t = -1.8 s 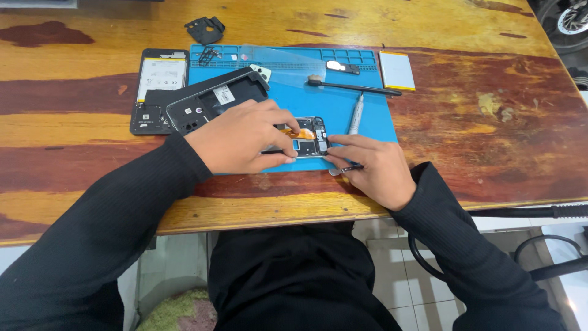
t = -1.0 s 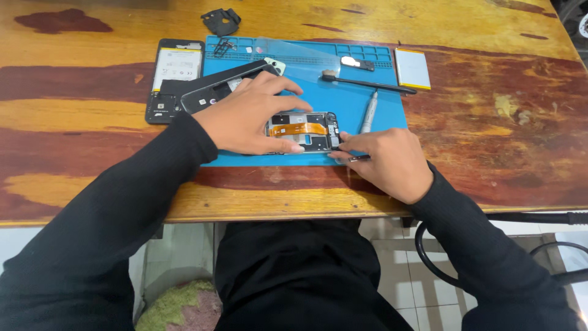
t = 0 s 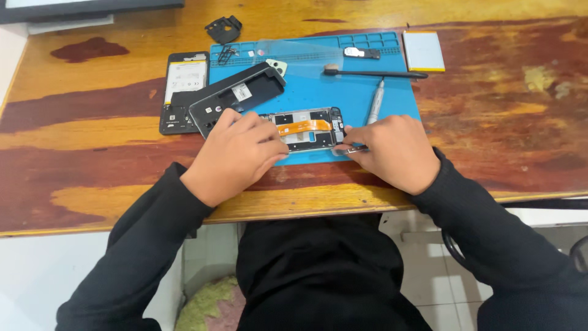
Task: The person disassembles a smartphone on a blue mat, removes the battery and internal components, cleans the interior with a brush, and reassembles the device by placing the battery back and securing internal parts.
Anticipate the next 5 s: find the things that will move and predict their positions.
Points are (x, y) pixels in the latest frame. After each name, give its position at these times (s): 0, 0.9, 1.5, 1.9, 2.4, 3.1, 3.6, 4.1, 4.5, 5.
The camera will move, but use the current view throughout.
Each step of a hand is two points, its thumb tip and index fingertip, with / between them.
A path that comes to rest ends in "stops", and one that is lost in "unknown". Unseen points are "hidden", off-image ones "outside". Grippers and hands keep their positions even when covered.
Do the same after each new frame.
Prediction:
thin L-shaped frame strip: (311, 149) (314, 151) (310, 153) (308, 153) (309, 151) (321, 148) stops
metal pry tool: (353, 150) (344, 160) (336, 164) (333, 167) (331, 169) (344, 160) (357, 153) (364, 143) stops
left hand: (282, 157)/(281, 153) (283, 159)/(284, 155) (287, 163)/(286, 159) (284, 163)/(282, 157) (291, 163)/(286, 144) (301, 154)/(302, 149) (302, 155)/(305, 150) (301, 163)/(313, 148) (307, 158)/(310, 149) (305, 156)/(309, 149)
right hand: (341, 152)/(347, 137) (337, 152)/(339, 144) (332, 156)/(339, 149) (326, 157)/(334, 150) (330, 160)/(333, 150) (339, 157)/(338, 140) (346, 151)/(344, 139) (346, 154)/(341, 137) stops

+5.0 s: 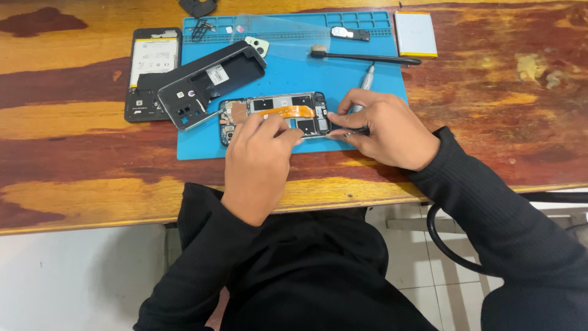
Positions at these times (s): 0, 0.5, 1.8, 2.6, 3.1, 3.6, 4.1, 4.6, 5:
black phone midframe: (210, 83) (212, 83) (265, 114) stops
metal pry tool: (355, 131) (356, 132) (356, 130) (357, 131) (357, 131) (356, 130) (354, 125) (360, 124) (364, 92)
left hand: (294, 142)/(299, 135) (200, 142)/(182, 71) (236, 157)/(241, 104) (238, 159)/(243, 111) (238, 156)/(245, 110) (254, 152)/(261, 98) (255, 154)/(262, 97) (239, 143)/(244, 67) (242, 147)/(249, 85)
right hand: (337, 141)/(329, 120) (338, 141)/(329, 119) (342, 140)/(331, 118) (337, 140)/(330, 117) (336, 140)/(332, 115) (337, 140)/(334, 112) (330, 139)/(327, 107) (334, 139)/(334, 98) (334, 111)/(337, 70)

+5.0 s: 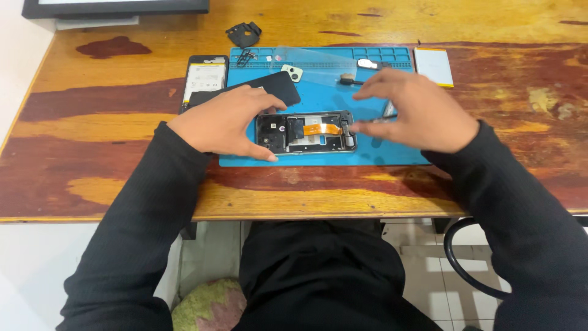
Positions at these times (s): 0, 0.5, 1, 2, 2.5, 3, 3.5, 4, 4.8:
black phone midframe: (298, 131) (302, 128) (300, 118) (246, 80) (249, 72) stops
thin L-shaped frame strip: (331, 151) (331, 151) (331, 151) (331, 151) (330, 146) (332, 148) (331, 164) stops
white battery with yellow edges: (434, 66) (435, 68) (436, 58) (323, 102) (330, 106) (339, 82) (333, 88) (315, 122) (316, 130)
metal pry tool: (384, 119) (450, 32) (453, 39) (355, 116) hidden hidden hidden (337, 138) (342, 143)
left hand: (271, 160)/(281, 107) (276, 155)/(285, 108) (273, 149)/(280, 101) (248, 105)/(234, 67) (298, 143)/(294, 135) (300, 151)/(300, 145) (296, 164)/(295, 159) (285, 121)/(276, 112) (285, 131)/(286, 115)
right hand: (357, 133)/(360, 99) (426, 39)/(452, 38) (428, 65)/(454, 66) (337, 107)/(344, 97) (332, 112)/(344, 105) (345, 82)/(360, 78) (339, 90)/(348, 93) (313, 136)/(331, 117) (327, 154)/(320, 131)

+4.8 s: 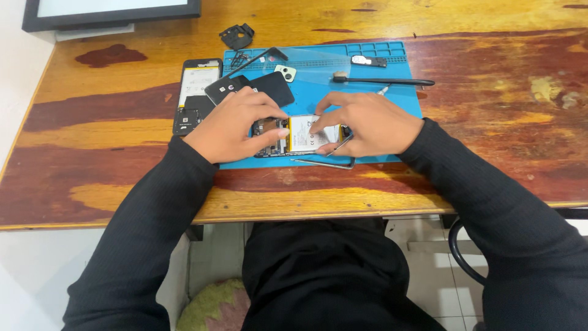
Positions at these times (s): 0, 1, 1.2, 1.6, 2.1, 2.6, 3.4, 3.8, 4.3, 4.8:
metal pry tool: (340, 145) (342, 142) (344, 142) (338, 146) (339, 144) (342, 144) (345, 137) (355, 150) (368, 168) (369, 169)
left hand: (283, 136)/(284, 120) (277, 126)/(277, 120) (276, 124)/(279, 119) (266, 129)/(277, 124) (270, 131)/(277, 124) (273, 130)/(277, 123) (270, 129)/(276, 124) (271, 145)/(276, 142) (283, 168)/(282, 156) (287, 170)/(286, 156)
right hand: (326, 157)/(317, 134) (327, 156)/(315, 137) (327, 156)/(315, 136) (328, 157)/(312, 135) (328, 156)/(313, 134) (331, 157)/(315, 135) (339, 148)/(336, 135) (361, 160)/(362, 145) (353, 173)/(352, 162) (349, 173)/(349, 164)

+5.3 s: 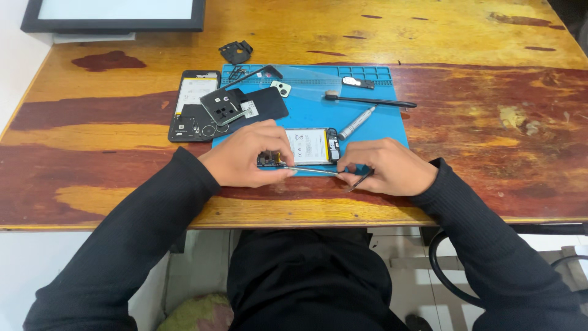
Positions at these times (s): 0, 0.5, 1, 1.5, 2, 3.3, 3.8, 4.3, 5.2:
black phone midframe: (231, 99) (231, 99) (231, 99) (231, 101) (257, 110) (281, 144) stops
thin L-shaped frame strip: (314, 170) (316, 154) (317, 153) (320, 146) (328, 137) (314, 163) stops
metal pry tool: (362, 178) (360, 177) (362, 175) (359, 170) (367, 163) (353, 176) (352, 177) stops
left hand: (290, 176)/(286, 166) (294, 150)/(291, 146) (296, 148)/(294, 140) (235, 130)/(227, 94) (250, 140)/(253, 109) (261, 177)/(272, 139) (260, 180)/(273, 140) (258, 180)/(272, 141) (270, 175)/(277, 123)
right hand: (342, 184)/(344, 174) (341, 175)/(341, 167) (341, 173)/(340, 167) (344, 166)/(343, 156) (353, 157)/(353, 148) (343, 174)/(338, 165) stops

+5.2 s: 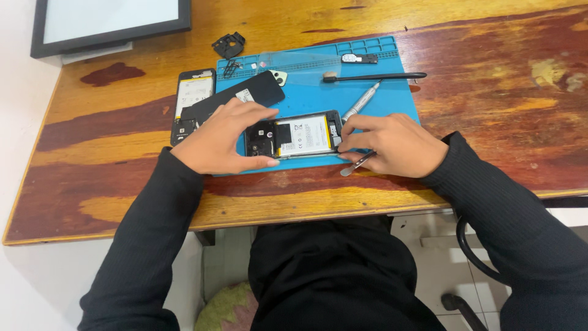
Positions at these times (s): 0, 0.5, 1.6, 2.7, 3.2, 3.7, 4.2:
black phone midframe: (285, 136) (294, 137) (306, 137) stops
thin L-shaped frame strip: (314, 154) (330, 153) stops
metal pry tool: (357, 164) (363, 148) (364, 145) (360, 125) (357, 118) stops
left hand: (273, 167)/(275, 112) (306, 167)/(302, 106) (323, 157)/(331, 108) (323, 161)/(325, 111) (322, 159)/(327, 106) (323, 157)/(341, 123) (325, 157)/(343, 130)
right hand: (350, 161)/(345, 152) (347, 158)/(356, 137) (347, 157)/(353, 135) (346, 161)/(338, 111) (342, 160)/(332, 112) (347, 151)/(336, 114) (349, 151)/(339, 115)

